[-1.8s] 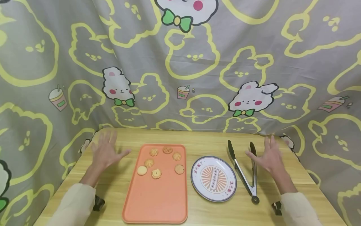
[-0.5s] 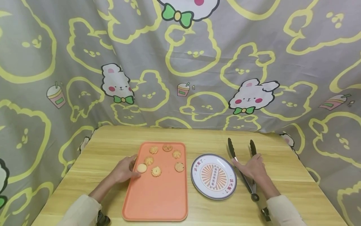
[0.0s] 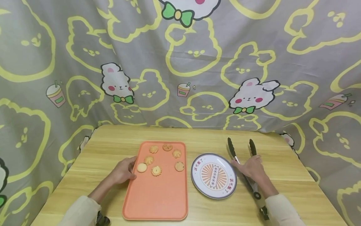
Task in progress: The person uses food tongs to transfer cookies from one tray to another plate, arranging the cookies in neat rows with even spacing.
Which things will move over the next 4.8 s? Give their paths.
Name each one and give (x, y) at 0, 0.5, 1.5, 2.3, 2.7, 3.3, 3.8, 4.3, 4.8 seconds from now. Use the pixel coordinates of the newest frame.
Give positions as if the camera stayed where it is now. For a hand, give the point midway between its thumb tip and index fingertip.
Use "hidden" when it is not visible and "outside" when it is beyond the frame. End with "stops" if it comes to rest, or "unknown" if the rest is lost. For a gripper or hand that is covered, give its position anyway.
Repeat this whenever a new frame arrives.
metal tongs with black tips: (248, 168) (249, 165) (234, 156) (209, 154) (203, 157) (198, 158) (198, 158) (199, 157) (209, 158)
golden swirl cookie: (177, 154) (177, 154) (177, 154) (177, 154) (177, 154) (177, 154) (177, 153) (177, 151) (186, 151)
right hand: (247, 159) (248, 158) (230, 148) (204, 153) (197, 157) (191, 160) (191, 163) (192, 160) (204, 159)

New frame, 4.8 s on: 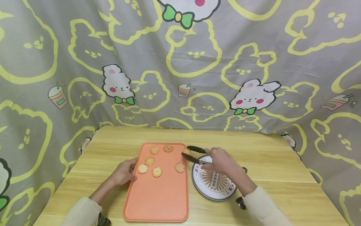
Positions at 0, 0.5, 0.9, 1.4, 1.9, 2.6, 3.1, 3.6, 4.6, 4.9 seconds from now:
metal tongs with black tips: (210, 159) (224, 166) (230, 170) (233, 172) (227, 169) (205, 168) (200, 168) (198, 168) (202, 165) (210, 164)
golden swirl cookie: (186, 152) (199, 157) (206, 161) (208, 164) stops
round speckled cookie: (180, 168) (180, 168) (180, 168) (180, 168) (180, 168) (180, 168) (180, 168) (180, 167) (181, 163) (188, 161)
right hand: (204, 160) (219, 166) (226, 172) (228, 175) (224, 170) (203, 171) (198, 174) (196, 175) (199, 171) (205, 169)

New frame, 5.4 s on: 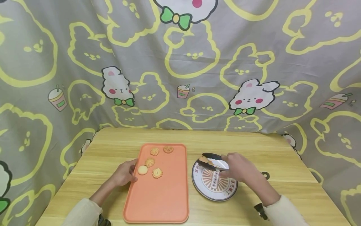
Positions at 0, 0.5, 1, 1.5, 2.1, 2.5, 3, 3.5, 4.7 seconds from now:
metal tongs with black tips: (227, 164) (239, 167) (243, 170) (243, 170) (229, 163) (208, 163) (188, 170) (182, 175) (192, 174)
round speckled cookie: (204, 159) (215, 161) (220, 165) stops
pale flower-shaped cookie: (157, 173) (157, 173) (157, 173) (157, 173) (157, 173) (157, 173) (157, 173) (157, 173) (168, 169)
right hand: (222, 169) (235, 171) (239, 175) (239, 173) (225, 165) (204, 165) (185, 171) (177, 177) (188, 177)

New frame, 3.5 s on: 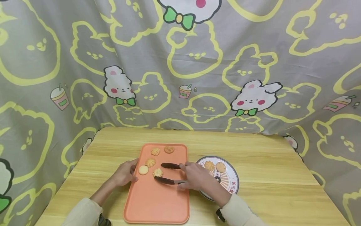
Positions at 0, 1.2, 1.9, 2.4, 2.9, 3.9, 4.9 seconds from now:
metal tongs with black tips: (183, 175) (193, 175) (218, 174) (230, 181) (230, 184) (204, 164) (186, 158)
pale flower-shaped cookie: (158, 173) (169, 169) (192, 166) (202, 171) (202, 175) stops
right hand: (178, 177) (189, 177) (214, 176) (227, 183) (227, 185) (199, 165) (181, 164)

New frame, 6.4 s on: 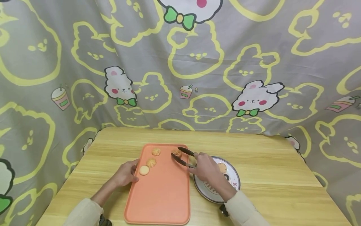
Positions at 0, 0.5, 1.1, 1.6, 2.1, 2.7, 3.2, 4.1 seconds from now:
metal tongs with black tips: (196, 163) (210, 169) (226, 180) (239, 186) (242, 189) (240, 185) (217, 177) (181, 158)
dark brown patterned cookie: (176, 153) (188, 159) (200, 169) (212, 174) (215, 176) stops
right hand: (191, 162) (206, 170) (223, 180) (236, 187) (239, 190) (236, 186) (213, 177) (177, 161)

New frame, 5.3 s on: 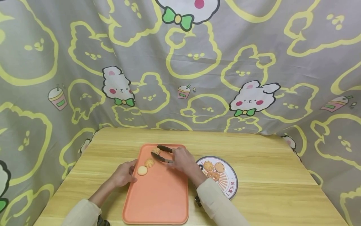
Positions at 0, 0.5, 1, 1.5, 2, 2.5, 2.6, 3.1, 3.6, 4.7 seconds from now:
metal tongs with black tips: (174, 158) (183, 160) (194, 164) (213, 172) (232, 178) (250, 186) (251, 187) (255, 192) (253, 187) (191, 169)
golden ridged cookie: (156, 151) (163, 154) (172, 157) (189, 163) (204, 165) (222, 170) (223, 171) (226, 176) stops
right hand: (170, 164) (179, 163) (190, 166) (210, 174) (228, 179) (245, 186) (247, 187) (250, 192) (249, 188) (187, 168)

